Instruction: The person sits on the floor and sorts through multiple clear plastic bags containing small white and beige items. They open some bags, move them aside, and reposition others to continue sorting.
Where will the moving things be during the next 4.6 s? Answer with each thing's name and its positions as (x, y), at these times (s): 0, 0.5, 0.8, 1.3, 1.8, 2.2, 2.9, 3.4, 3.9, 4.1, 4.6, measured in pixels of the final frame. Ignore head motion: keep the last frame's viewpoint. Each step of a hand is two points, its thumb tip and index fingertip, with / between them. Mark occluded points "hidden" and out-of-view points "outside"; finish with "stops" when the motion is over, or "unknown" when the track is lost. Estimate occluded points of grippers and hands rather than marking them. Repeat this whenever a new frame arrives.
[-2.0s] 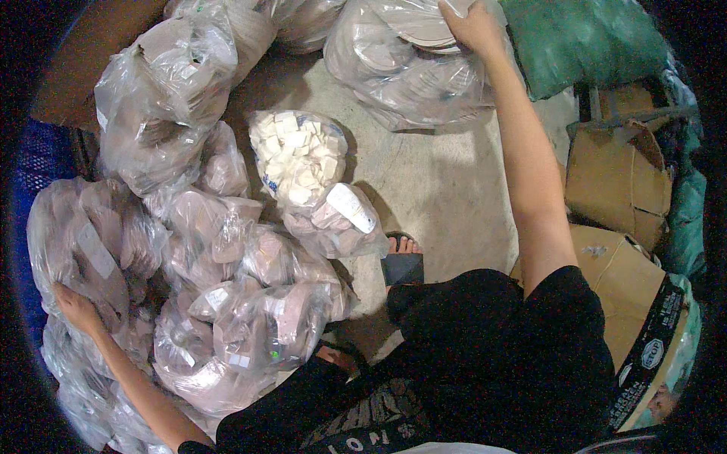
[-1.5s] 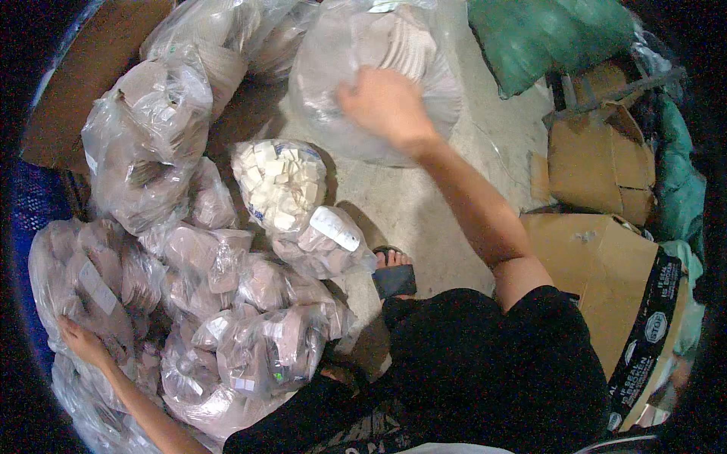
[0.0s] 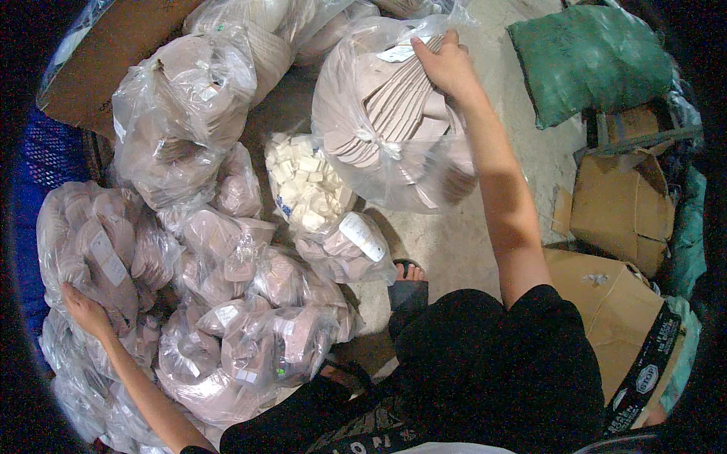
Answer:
large clear bag of beige insoles: (398, 113) (396, 114) (396, 115) (395, 114) (396, 115) (399, 99) (407, 102) (441, 75) (435, 76) (434, 72) (444, 69)
left hand: (70, 286)/(63, 279) (72, 288)/(63, 281) (71, 288)/(63, 281) (70, 287)/(64, 280) (70, 287)/(64, 281) (74, 285)/(65, 278) (75, 285)/(68, 279) (76, 289)/(70, 284) (73, 290)/(66, 286) (71, 287)/(65, 284) (65, 272)/(55, 272)
right hand: (418, 41)/(448, 32) (415, 44)/(426, 20) (415, 47)/(425, 20) (417, 52)/(429, 26) (417, 51)/(425, 27) (351, 130)/(354, 95) (406, 118)/(397, 103) (498, 55)/(501, 52) (492, 55)/(497, 49) (483, 41)/(494, 25) outside

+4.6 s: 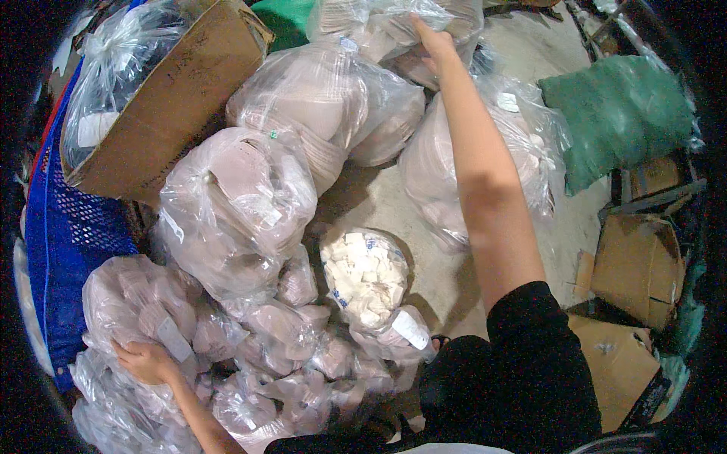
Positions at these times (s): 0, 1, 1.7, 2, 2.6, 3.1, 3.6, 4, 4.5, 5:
medium clear bag of beige pieces: (369, 28) (272, 199) (292, 229) (315, 252) (316, 265) (315, 269) (329, 322) (352, 324) (354, 302) (367, 281)
left hand: (122, 342)/(108, 338) (126, 332)/(109, 331) (264, 273)/(256, 243) (274, 277)/(288, 259) (282, 286)/(301, 273) (284, 288)/(303, 272) (300, 312)/(249, 247) (330, 328)/(321, 294) (336, 323)/(323, 296) (338, 307)/(325, 284)
right hand: (408, 19)/(422, 29) (253, 292)/(236, 296) (313, 320)/(302, 307) (329, 215)/(341, 149) (345, 240)/(341, 179) (346, 236)/(339, 179) (343, 280)/(314, 258) (321, 226)/(311, 211) (342, 86)/(375, 73) (308, 128)/(316, 131)

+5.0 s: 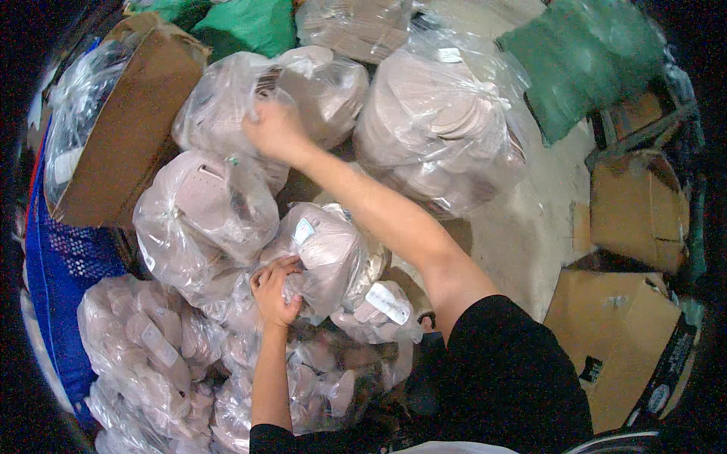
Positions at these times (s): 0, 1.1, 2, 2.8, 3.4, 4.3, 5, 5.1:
medium clear bag of beige pieces: (318, 259) (315, 254) (329, 284) (322, 299) stops
clear bag of banded beige cutouts with blue label: (233, 113) (240, 117) (247, 195) (360, 207) (375, 208) (336, 213) (339, 206) (346, 206)
large knotted clear bag of pink-beige panels: (204, 221) (204, 221) (204, 221) (217, 200) (210, 212) (285, 328) (216, 295) (188, 272)
left hand: (306, 293)/(294, 272) (308, 291)/(298, 270) (310, 292)/(300, 268) (233, 191)/(210, 167) (198, 257)/(193, 262) (274, 410)/(258, 402) (143, 294)/(139, 288) (135, 270)/(130, 267)
right hand: (245, 123)/(256, 125) (272, 52)/(286, 66) (324, 261)/(337, 254) (374, 251)/(375, 250) (368, 247)/(374, 250) (376, 243)/(377, 231) (370, 242)/(367, 232) (369, 243)/(368, 238)

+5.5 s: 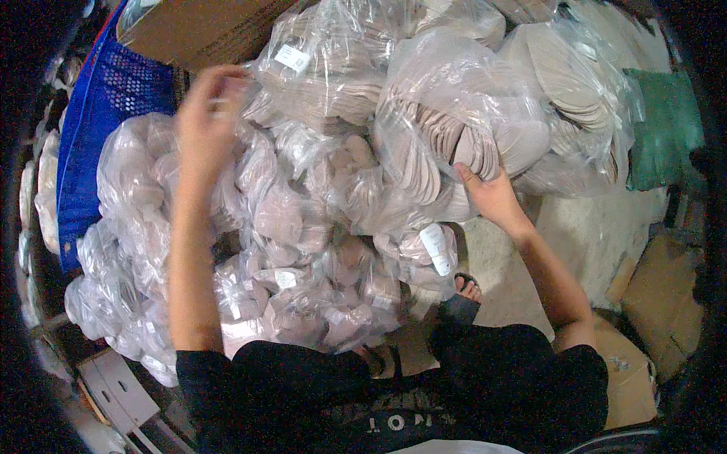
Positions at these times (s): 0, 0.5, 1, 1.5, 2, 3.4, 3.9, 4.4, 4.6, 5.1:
clear bag of banded beige cutouts with blue label: (457, 119) (455, 127) (448, 140) (429, 143) (439, 121) (467, 130) (463, 121) (464, 127) (463, 125) (456, 125)
left hand: (240, 94)/(241, 79) (412, 199)/(420, 177) (362, 168)/(350, 178) (218, 70)/(228, 114) (285, 10)/(289, 39) (382, 89)/(396, 72) (423, 115)/(442, 85) (419, 107)/(419, 68) (415, 98)/(414, 58) (397, 80)/(405, 83)
right hand: (456, 169)/(458, 158) (509, 183)/(512, 196) (519, 161)/(504, 166) (570, 101)/(550, 104) (519, 49)/(505, 66) (453, 87)/(434, 95) (432, 123)/(434, 125) (451, 80)/(428, 95) (436, 117)/(426, 113) (438, 119)/(447, 87)

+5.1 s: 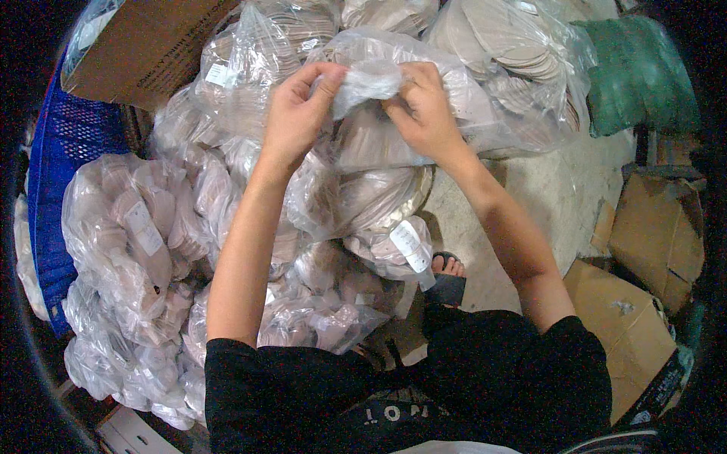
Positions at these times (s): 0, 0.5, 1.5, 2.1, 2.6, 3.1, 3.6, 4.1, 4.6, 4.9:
clear bag of banded beige cutouts with blue label: (400, 102) (403, 99) (419, 98) (409, 95) (409, 97) (398, 98) (378, 103) (373, 104) (371, 110) (390, 104)
left hand: (330, 68)/(340, 70) (356, 70)/(335, 44) (343, 80)/(324, 43) (377, 85)/(371, 62) (353, 88)/(340, 70) (335, 69)/(340, 77) (374, 68)/(369, 72) (362, 64)/(351, 64) (384, 80)/(375, 65) (360, 89)/(358, 78)
right hand: (380, 100)/(383, 65) (406, 79)/(392, 74) (370, 73)/(357, 73) (368, 88)/(362, 107) (384, 56)/(364, 81) (376, 103)/(359, 93) (391, 98)/(373, 79) (413, 125)/(401, 97) (425, 89)/(417, 104) (433, 106)/(430, 116)

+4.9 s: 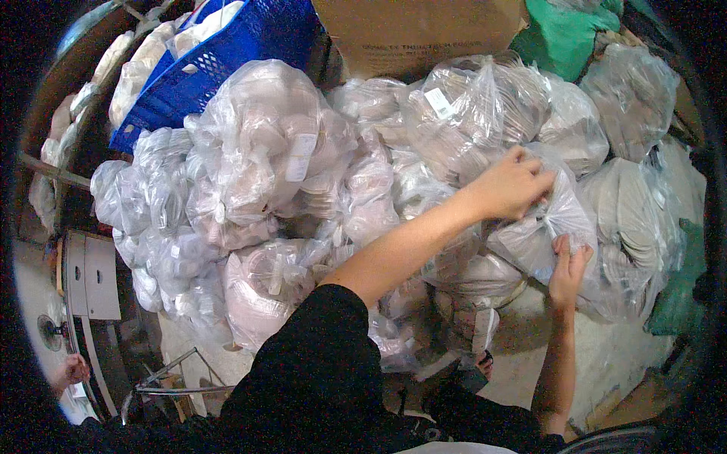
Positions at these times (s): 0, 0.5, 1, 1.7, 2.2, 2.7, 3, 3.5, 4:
clear bag of banded beige cutouts with blue label: (543, 221) (530, 214) (525, 213) (539, 212) (542, 213) (542, 212) (543, 212) (552, 221) (537, 217)
left hand: (535, 198)/(539, 190) (548, 199)/(546, 192) (550, 191)/(547, 188) (528, 209)/(550, 202) (543, 217)/(544, 202) (547, 207)/(549, 197) (552, 187)/(538, 187) (536, 157)/(523, 161) (325, 100)/(331, 98)
right hand: (565, 241)/(557, 246) (560, 219)/(561, 210) (552, 203)/(552, 199) (557, 215)/(552, 209) (558, 223)/(564, 218) (556, 221)/(563, 223) (545, 227)/(550, 233) (538, 253)/(542, 261) (551, 256)/(555, 252)

